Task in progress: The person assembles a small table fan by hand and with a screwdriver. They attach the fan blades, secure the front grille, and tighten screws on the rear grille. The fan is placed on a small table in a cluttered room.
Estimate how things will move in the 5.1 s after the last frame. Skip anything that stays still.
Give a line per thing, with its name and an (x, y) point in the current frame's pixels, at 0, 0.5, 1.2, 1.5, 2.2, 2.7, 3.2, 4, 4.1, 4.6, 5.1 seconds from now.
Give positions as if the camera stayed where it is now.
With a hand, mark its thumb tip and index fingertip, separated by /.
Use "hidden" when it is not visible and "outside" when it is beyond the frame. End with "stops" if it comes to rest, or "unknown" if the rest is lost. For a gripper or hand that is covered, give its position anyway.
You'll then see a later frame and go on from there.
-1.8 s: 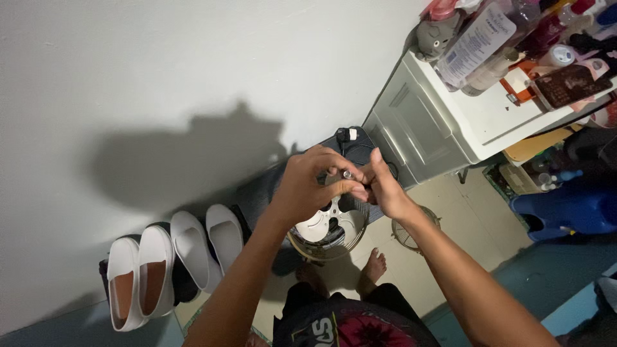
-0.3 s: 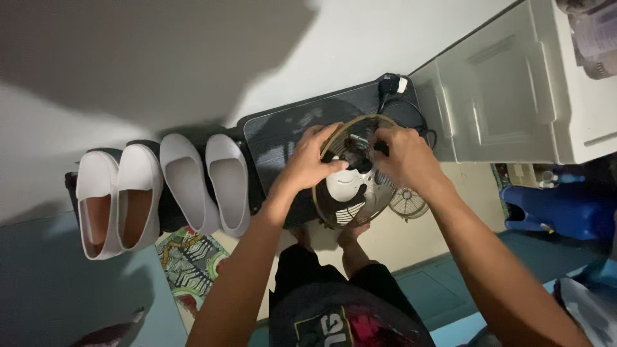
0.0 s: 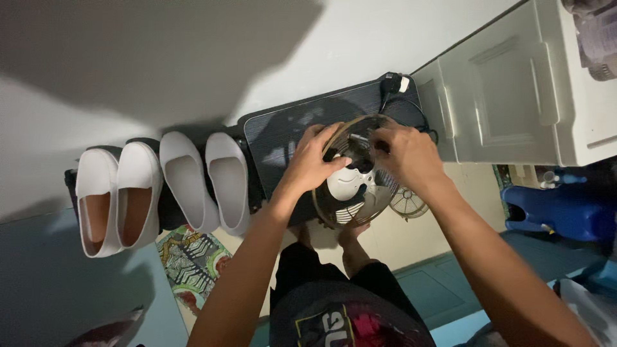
black-handled screwdriver: (380, 146) (373, 140) (369, 144) (367, 141) (378, 159) (373, 158) (372, 156) (376, 156) (376, 156) (378, 155) (372, 159)
small metal socket bit: hidden (353, 136) (352, 137) (352, 137) (364, 154) (361, 152) (360, 151) hidden hidden hidden hidden
left hand: (348, 162)/(337, 122) (347, 164)/(342, 127) (345, 167)/(342, 127) (345, 174)/(336, 113) (353, 173)/(339, 114) (351, 176)/(348, 117) (353, 172)/(351, 118) stops
right hand: (376, 155)/(376, 142) (379, 158)/(375, 138) (369, 154)/(370, 145) (374, 155)/(372, 143) (391, 177)/(386, 158) (381, 172)/(379, 159) (373, 163)/(374, 157) (392, 173)/(372, 148) (389, 180)/(373, 152) (378, 152)/(373, 154) (381, 172)/(378, 164)

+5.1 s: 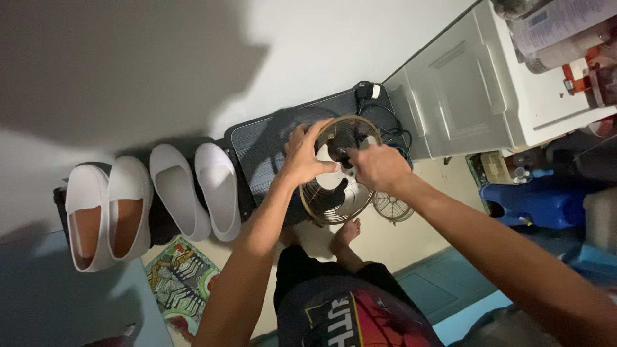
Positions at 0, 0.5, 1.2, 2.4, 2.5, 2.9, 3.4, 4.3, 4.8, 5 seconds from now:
black-handled screwdriver: (351, 156) (353, 154) (352, 154) (348, 152) (348, 151) (349, 149) (356, 155) (590, 108) (600, 120) (592, 117)
small metal socket bit: hidden hidden hidden hidden hidden hidden hidden (554, 91) (569, 107) (568, 104)
left hand: (334, 171)/(330, 122) (334, 168)/(328, 120) (335, 163)/(314, 113) (341, 131)/(337, 138) (341, 132)/(337, 137) (340, 132)/(337, 137) (336, 127)/(348, 105) (561, 88)/(556, 89) (545, 110)/(562, 109) (548, 106)/(561, 105)
right hand: (360, 167)/(357, 160) (347, 149)/(349, 156) (348, 159)/(345, 148) (351, 161)/(344, 154) (351, 159)/(346, 152) (348, 152)/(350, 151) (354, 159)/(353, 154) (575, 102)/(562, 99) (594, 121)/(579, 109) (591, 113)/(578, 109)

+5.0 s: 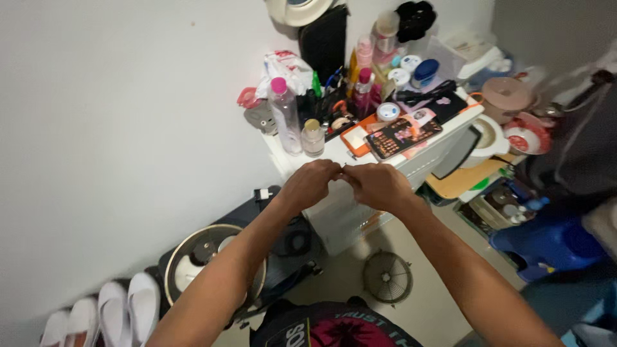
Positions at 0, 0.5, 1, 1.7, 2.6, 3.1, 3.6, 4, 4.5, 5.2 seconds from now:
small table fan with white blades: (212, 270) (212, 270) (212, 270) (212, 270) (212, 270) (222, 269) (213, 268) (214, 268) (216, 268) (226, 263)
black-handled screwdriver: (351, 178) (388, 152) (388, 168) (338, 159) (333, 167) stops
small metal socket bit: (341, 173) (343, 168) (344, 163) hidden (323, 167) stops
left hand: (325, 180)/(336, 175) (318, 178)/(324, 173) (340, 167)/(342, 162) (324, 184)/(327, 173) (213, 237)/(198, 217) (187, 291)/(181, 263) (176, 253)/(181, 235) (174, 253)/(176, 244) (167, 267)/(170, 244) (175, 293)/(174, 282)
right hand: (345, 177)/(347, 174) (371, 147)/(382, 157) (389, 169)/(375, 146) (331, 163)/(339, 157) (258, 214)/(258, 202) (222, 259)/(221, 221) (237, 262)/(235, 221) (248, 295)/(243, 235) (244, 292)/(244, 236) (259, 295)/(263, 253)

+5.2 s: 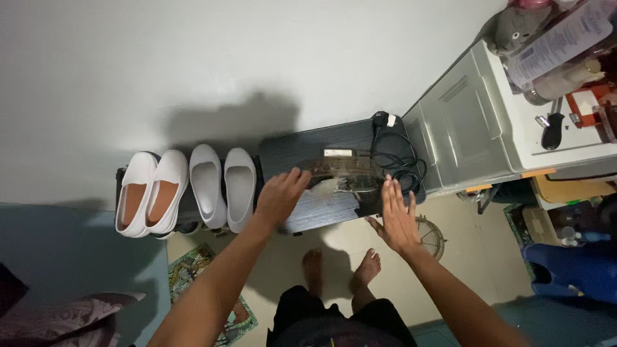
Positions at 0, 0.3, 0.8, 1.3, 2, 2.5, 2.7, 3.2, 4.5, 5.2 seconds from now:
small table fan with white blades: (337, 175) (337, 177) (326, 179) (330, 205) (330, 176) (358, 181) (333, 179) stops
round wire front grille: (423, 239) (423, 239) (423, 239) (423, 239) (423, 239) (423, 239) (423, 239) (423, 239) (424, 240) (570, 270)
left hand: (298, 184)/(303, 174) (298, 189)/(300, 186) (298, 194)/(298, 192) (296, 229)/(294, 230) (300, 189)/(298, 174) (334, 184)/(348, 158) (423, 200)/(437, 187) (477, 279)/(478, 272) (408, 232)/(401, 219) (518, 227)/(516, 229)
right hand: (365, 219)/(387, 182) (368, 208)/(393, 171) (338, 191)/(351, 158) (341, 243)/(354, 207) (339, 186)/(351, 154) (412, 209)/(406, 189) (488, 235)/(482, 215) (547, 307)/(540, 291) (430, 261)/(434, 265) outside/(609, 311)

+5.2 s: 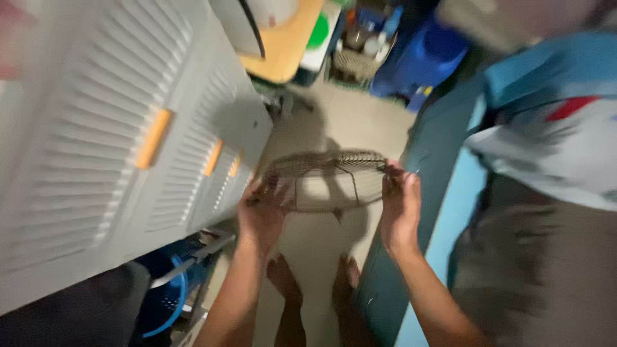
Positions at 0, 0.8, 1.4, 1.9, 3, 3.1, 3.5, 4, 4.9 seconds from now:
round wire front grille: (328, 180) outside outside outside outside outside outside outside outside
left hand: (256, 185)/(271, 173) outside outside outside outside outside outside unknown
right hand: (415, 179)/(397, 175) (251, 336)/(272, 231) outside outside outside outside outside outside unknown

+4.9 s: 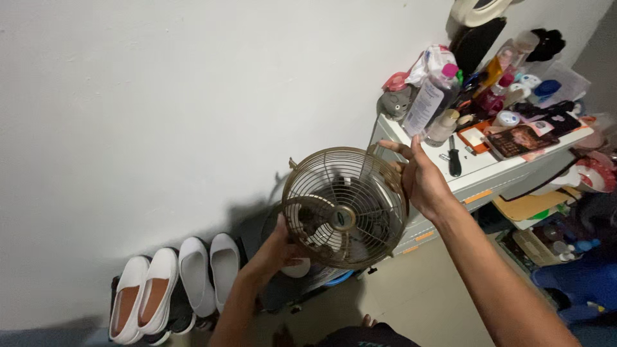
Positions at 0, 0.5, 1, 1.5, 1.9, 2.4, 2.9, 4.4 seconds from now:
round wire front grille: (344, 209) (333, 215) (319, 214) (323, 258) (323, 268) (384, 262) (394, 235) (303, 241)
left hand: (281, 217)/(309, 234) (272, 229)/(291, 241) (275, 234)/(273, 203) (286, 240)/(282, 218) (293, 231)/(291, 224) (272, 223)/(276, 211) (264, 219)/(269, 207) (300, 215)/(295, 195)
right hand: (418, 135)/(380, 146) (382, 141)/(360, 157) (380, 166)/(366, 180) (378, 226)/(367, 242) (351, 263)/(361, 257) (416, 265)/(415, 270) (426, 256)/(409, 270) (328, 238)/(330, 241)

